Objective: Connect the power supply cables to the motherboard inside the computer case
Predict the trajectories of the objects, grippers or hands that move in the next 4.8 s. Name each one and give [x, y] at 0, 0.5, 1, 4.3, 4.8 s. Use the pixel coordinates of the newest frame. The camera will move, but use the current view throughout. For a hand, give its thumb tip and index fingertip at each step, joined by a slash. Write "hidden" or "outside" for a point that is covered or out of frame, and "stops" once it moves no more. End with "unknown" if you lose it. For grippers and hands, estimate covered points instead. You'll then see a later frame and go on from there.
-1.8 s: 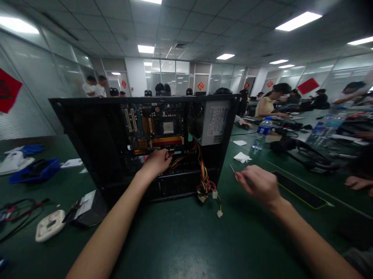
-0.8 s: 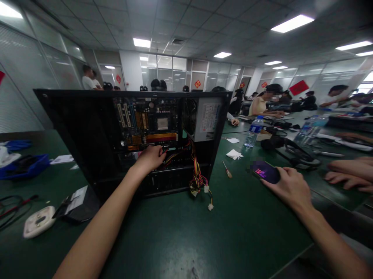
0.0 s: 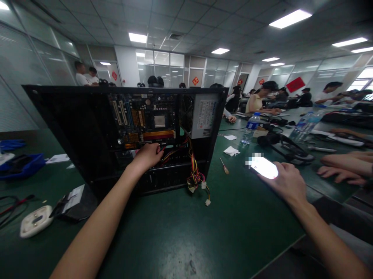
smartphone with green-edged case: [263, 167] [263, 171] [261, 171] hidden [268, 173]
left hand: [163, 152]/[159, 155] [159, 155]/[158, 155] [163, 157]/[161, 159] [169, 156]/[165, 162] [169, 156]/[166, 162]
right hand: [262, 171]/[272, 165] [260, 172]/[269, 171] [262, 174]/[260, 173] unknown

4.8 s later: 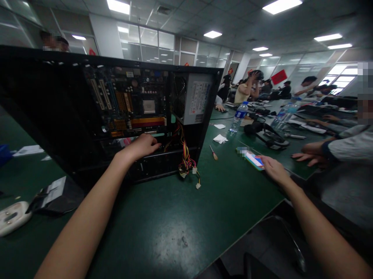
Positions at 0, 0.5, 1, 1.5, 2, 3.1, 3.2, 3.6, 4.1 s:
right hand: [262, 157]/[256, 158] [255, 160]/[256, 157] [265, 165]/[260, 155] [262, 160]/[258, 160] [261, 158]/[255, 157] unknown

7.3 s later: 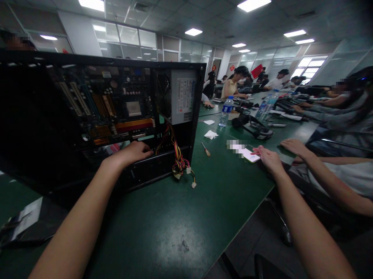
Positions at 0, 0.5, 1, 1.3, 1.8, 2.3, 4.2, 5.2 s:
right hand: [259, 148]/[252, 153] [262, 153]/[257, 157] [258, 148]/[250, 151] [251, 150]/[243, 154] [258, 150]/[250, 154] [259, 150]/[253, 154] [255, 151]/[251, 153] [254, 153]/[251, 152]

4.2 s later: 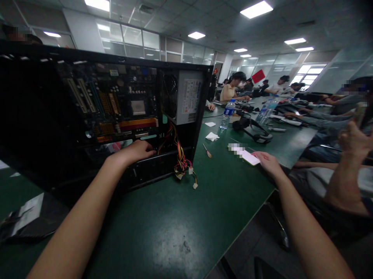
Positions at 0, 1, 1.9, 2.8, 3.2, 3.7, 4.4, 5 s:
right hand: [256, 154]/[252, 156] [255, 155]/[251, 155] [247, 141]/[240, 149] [248, 141]/[244, 152] [250, 142]/[243, 149] [243, 144]/[238, 148] [243, 147]/[240, 147] [245, 150]/[242, 148]

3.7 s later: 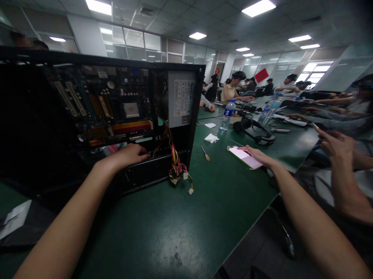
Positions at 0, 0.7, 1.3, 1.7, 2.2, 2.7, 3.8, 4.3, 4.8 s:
right hand: [244, 146]/[238, 150] [244, 149]/[240, 149] [246, 153]/[242, 150] [246, 153]/[242, 150] [247, 153]/[243, 151] [252, 150]/[250, 150] [253, 150]/[250, 150] [251, 152]/[250, 151] [247, 163]/[247, 152]

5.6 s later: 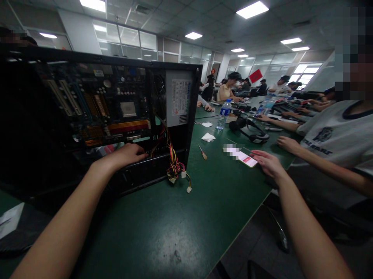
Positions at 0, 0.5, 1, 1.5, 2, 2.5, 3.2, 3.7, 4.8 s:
smartphone with green-edged case: [242, 157] [242, 157] [242, 157] [242, 157] [242, 157] [242, 157] [240, 156] [244, 155] [233, 150]
left hand: [147, 155]/[146, 159] [147, 155]/[146, 159] [147, 155]/[145, 159] [147, 155]/[146, 159] [147, 156]/[146, 159] [147, 156]/[146, 159] [147, 156]/[146, 159] [147, 156]/[145, 160] [129, 144]/[130, 149]
right hand: [252, 157]/[252, 153] [251, 159]/[249, 154] [246, 153]/[241, 153] [246, 154]/[239, 155] [253, 152]/[251, 153] [252, 153]/[250, 154] [241, 162]/[243, 154] [246, 159]/[249, 156] [142, 156]/[149, 153]

